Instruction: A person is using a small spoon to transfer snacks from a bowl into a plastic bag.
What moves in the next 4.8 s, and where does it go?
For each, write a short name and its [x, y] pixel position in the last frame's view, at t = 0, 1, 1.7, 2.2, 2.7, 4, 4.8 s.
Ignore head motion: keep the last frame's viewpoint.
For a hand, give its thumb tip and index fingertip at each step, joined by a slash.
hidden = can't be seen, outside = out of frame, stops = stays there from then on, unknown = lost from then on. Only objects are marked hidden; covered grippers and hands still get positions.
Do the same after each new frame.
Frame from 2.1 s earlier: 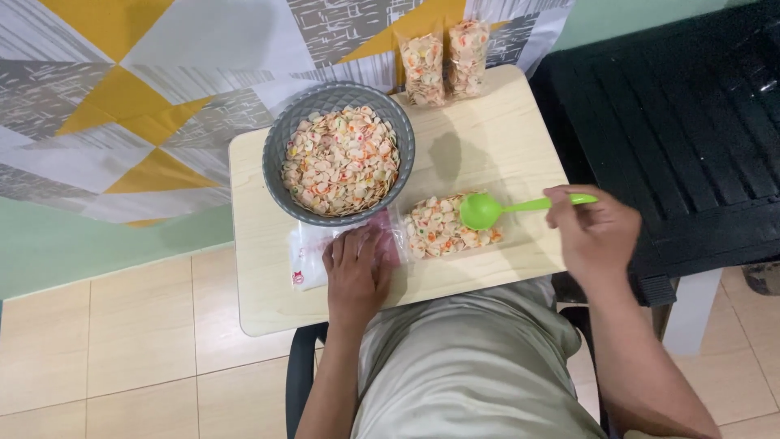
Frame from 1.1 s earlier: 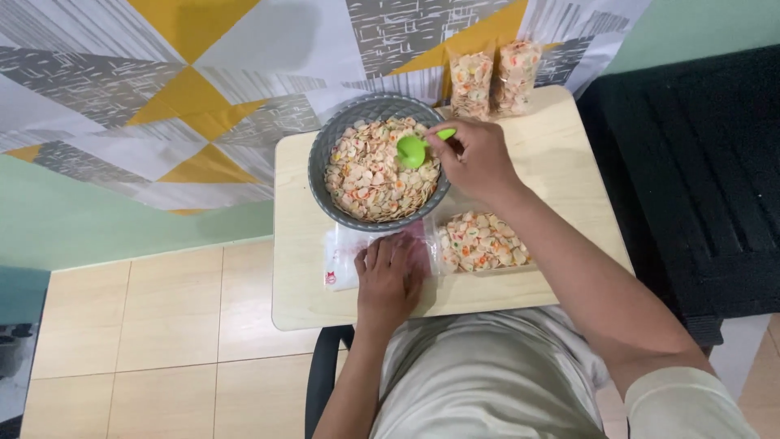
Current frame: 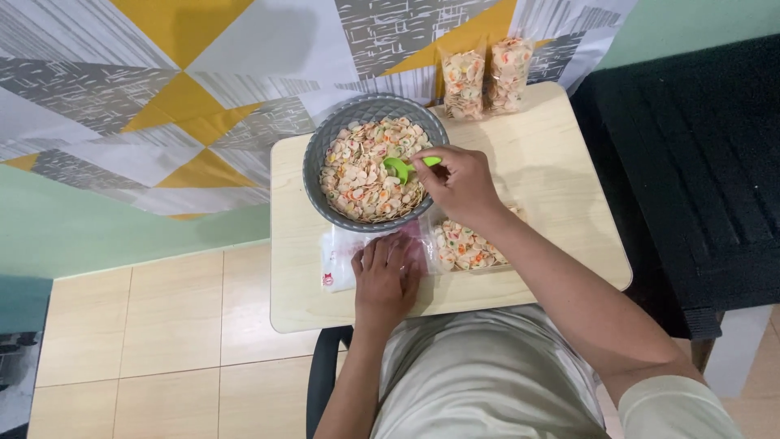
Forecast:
green plastic spoon: [409, 167] [515, 191] [498, 230] [543, 230] [497, 181] [414, 151] [399, 144]
right hand: [413, 160]/[410, 161] [567, 171]/[558, 168] [533, 237]/[525, 231] [590, 219]/[583, 218] [548, 180]/[540, 176] [433, 165]/[414, 156] [415, 131]/[405, 134]

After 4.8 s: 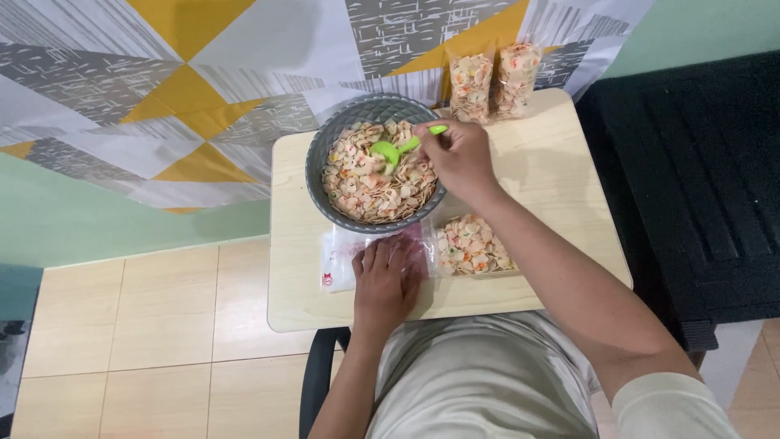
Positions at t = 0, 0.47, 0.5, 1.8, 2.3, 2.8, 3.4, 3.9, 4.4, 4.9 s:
green plastic spoon: [406, 146] [428, 140] [429, 140] [436, 157] [465, 157] [540, 213] [525, 238] [555, 230] [555, 231] [484, 198]
right hand: [422, 134]/[412, 136] [458, 116]/[447, 118] [461, 115]/[448, 118] [454, 150]/[447, 147] [507, 133]/[498, 132] [579, 220]/[571, 217] [561, 225]/[551, 229] [599, 214]/[591, 220] [582, 223]/[571, 228] [519, 207]/[511, 200]

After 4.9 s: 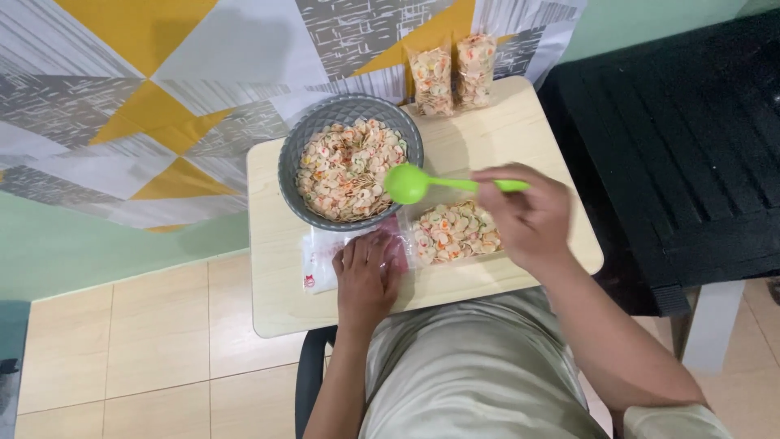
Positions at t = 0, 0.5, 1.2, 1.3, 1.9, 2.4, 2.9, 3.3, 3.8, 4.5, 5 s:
green plastic spoon: [445, 182] [392, 143] [395, 142] [389, 133] [387, 136] [412, 144] [419, 152] [483, 186] [511, 214] [398, 190] [379, 164]
right hand: [478, 187]/[470, 181] [392, 139]/[389, 136] [406, 136]/[400, 133] [395, 128]/[386, 124] [405, 122]/[398, 122] [436, 125]/[430, 127] [454, 122]/[447, 125] [532, 160]/[522, 162] [546, 221]/[532, 219] [409, 197]/[399, 191] [381, 163]/[377, 165]

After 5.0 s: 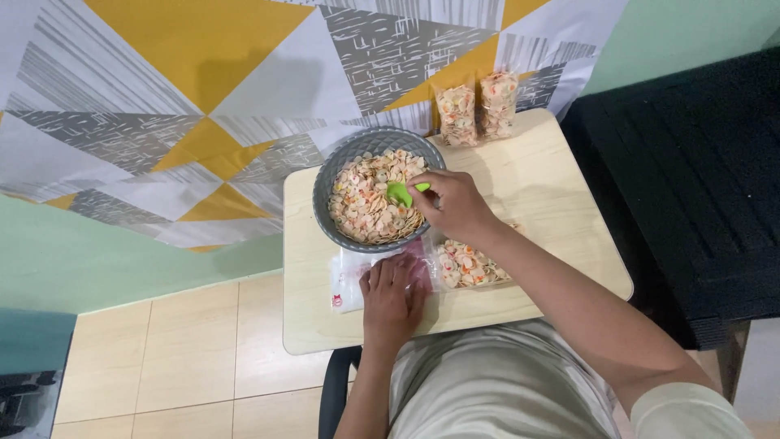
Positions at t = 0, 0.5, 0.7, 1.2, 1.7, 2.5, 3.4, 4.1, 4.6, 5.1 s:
green plastic spoon: [408, 190] [416, 195] [411, 193] [416, 168] [408, 198] [468, 206] [507, 258] [508, 245] [471, 189] [384, 205]
right hand: [410, 189]/[406, 191] [426, 172]/[422, 181] [415, 184]/[411, 188] [425, 163]/[417, 163] [411, 198]/[404, 195] [512, 178]/[506, 178] [535, 246]/[524, 251] [543, 230]/[531, 236] [499, 186]/[491, 183] [409, 213]/[393, 215]

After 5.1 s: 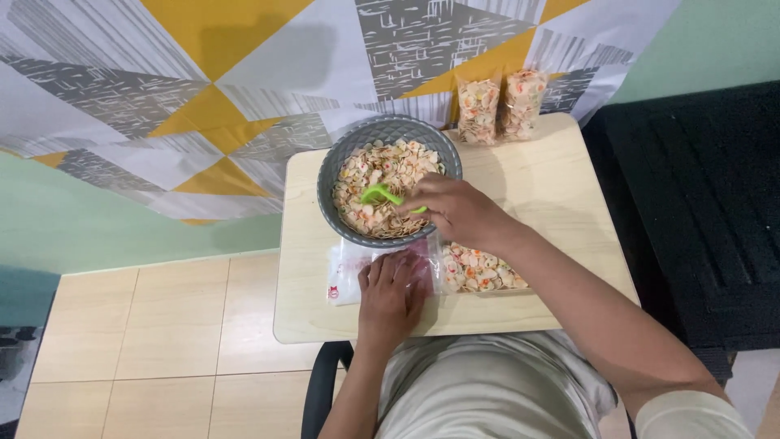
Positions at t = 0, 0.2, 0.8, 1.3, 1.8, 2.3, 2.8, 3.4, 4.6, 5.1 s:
green plastic spoon: [392, 199] [417, 200] [417, 175] [446, 176] [460, 172] [537, 232] [548, 248] [546, 254] [422, 166] [435, 193]
left hand: [419, 284]/[417, 261] [419, 283]/[417, 261] [418, 283]/[419, 262] [419, 285]/[417, 263] [417, 285]/[418, 262] [419, 287]/[416, 262] [414, 283]/[411, 261] [403, 285]/[404, 276] [401, 281]/[413, 264] [403, 283]/[414, 266]
right hand: [418, 210]/[400, 210] [443, 211]/[420, 211] [421, 176]/[411, 175] [467, 167]/[457, 170] [490, 155]/[483, 156] [585, 225]/[574, 222] [588, 259]/[580, 256] [588, 268]/[576, 265] [431, 178]/[419, 173] [449, 198]/[438, 189]

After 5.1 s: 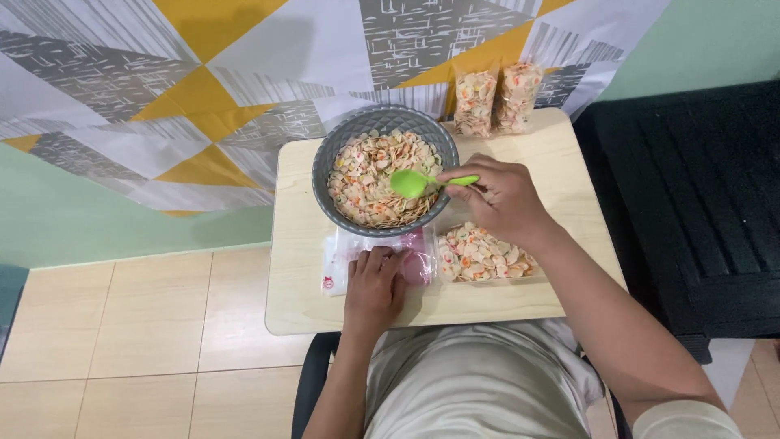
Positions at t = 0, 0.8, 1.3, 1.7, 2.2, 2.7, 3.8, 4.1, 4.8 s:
green plastic spoon: [434, 180] [398, 181] [441, 163] [517, 213] [505, 243] [530, 242] [470, 179] [419, 168] [398, 187]
right hand: [448, 185]/[437, 176] [400, 181]/[393, 179] [470, 144]/[462, 144] [572, 197]/[560, 193] [531, 258]/[514, 252] [568, 241]/[560, 240] [485, 190]/[479, 180] [421, 155]/[418, 156] [415, 201]/[408, 197]

